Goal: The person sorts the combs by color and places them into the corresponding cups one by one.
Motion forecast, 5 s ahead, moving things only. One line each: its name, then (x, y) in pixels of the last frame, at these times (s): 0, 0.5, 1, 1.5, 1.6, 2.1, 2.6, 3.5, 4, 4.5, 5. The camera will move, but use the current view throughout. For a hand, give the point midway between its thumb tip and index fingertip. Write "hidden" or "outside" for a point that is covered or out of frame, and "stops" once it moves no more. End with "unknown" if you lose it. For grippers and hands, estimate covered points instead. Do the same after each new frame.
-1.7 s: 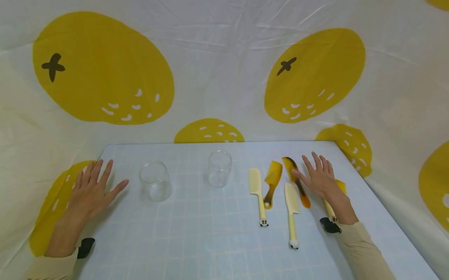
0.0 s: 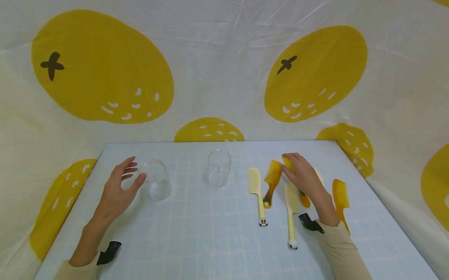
cream comb with panda handle: (258, 194) (258, 194) (258, 194) (258, 194) (258, 194) (258, 194) (258, 194) (255, 189) (255, 181) (253, 174) (246, 168)
left hand: (136, 168) (148, 172) (151, 174) stops
right hand: (283, 162) (270, 164) (261, 173) (256, 183) (255, 185) (257, 184) (256, 189) (254, 182) (255, 174) (254, 168) (248, 162)

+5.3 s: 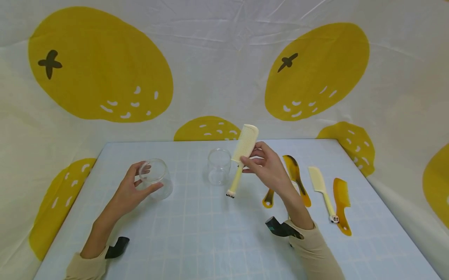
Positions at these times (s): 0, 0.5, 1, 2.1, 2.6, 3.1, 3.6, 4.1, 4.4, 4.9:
cream comb with panda handle: (241, 163) (232, 155) (221, 148) (192, 143) (181, 145) (171, 151) (166, 158) (161, 164) (161, 164) (154, 166)
right hand: (243, 156) (234, 148) (225, 141) (196, 137) (184, 139) (172, 145) (166, 150) (161, 157) (161, 160) (166, 161)

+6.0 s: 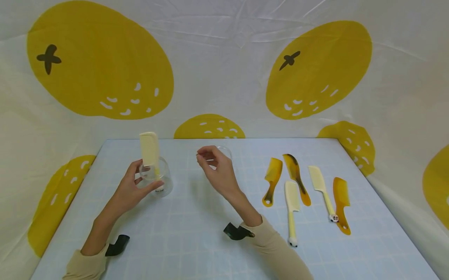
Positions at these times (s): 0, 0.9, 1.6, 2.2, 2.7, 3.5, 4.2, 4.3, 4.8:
right hand: (195, 156) (227, 157) (253, 162) (277, 174) (286, 184) (289, 197) stops

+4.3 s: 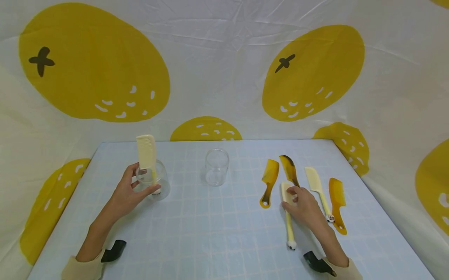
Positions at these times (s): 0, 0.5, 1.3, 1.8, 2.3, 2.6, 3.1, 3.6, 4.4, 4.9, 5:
cream comb with panda handle: (288, 213) (292, 214) (288, 209) (282, 200) (269, 187) (266, 183) (256, 175) (244, 170) (224, 161) (214, 154) (211, 151)
right hand: (287, 200) (288, 198) (288, 192) (285, 184) (275, 175) (271, 170) (261, 163) (249, 157) (231, 148) (222, 142) (219, 140)

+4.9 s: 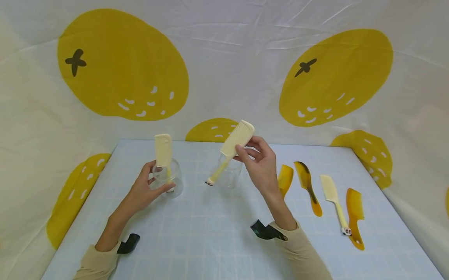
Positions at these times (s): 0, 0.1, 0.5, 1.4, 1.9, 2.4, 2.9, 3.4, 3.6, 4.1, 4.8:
cream comb with panda handle: (229, 156) (226, 153) (213, 147) (182, 154) (172, 164) (171, 165) (172, 165) (170, 166) stops
right hand: (238, 144) (235, 142) (224, 136) (189, 144) (175, 154) (175, 157) (175, 158) (173, 160) (175, 162) (187, 163) (216, 162)

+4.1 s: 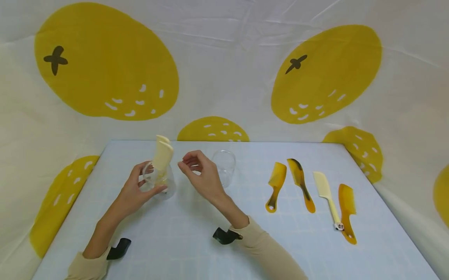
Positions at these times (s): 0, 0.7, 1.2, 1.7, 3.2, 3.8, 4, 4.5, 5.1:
right hand: (179, 163) (208, 162) (232, 161) (258, 162) (321, 162) (326, 170) (326, 172) (325, 180) (329, 179)

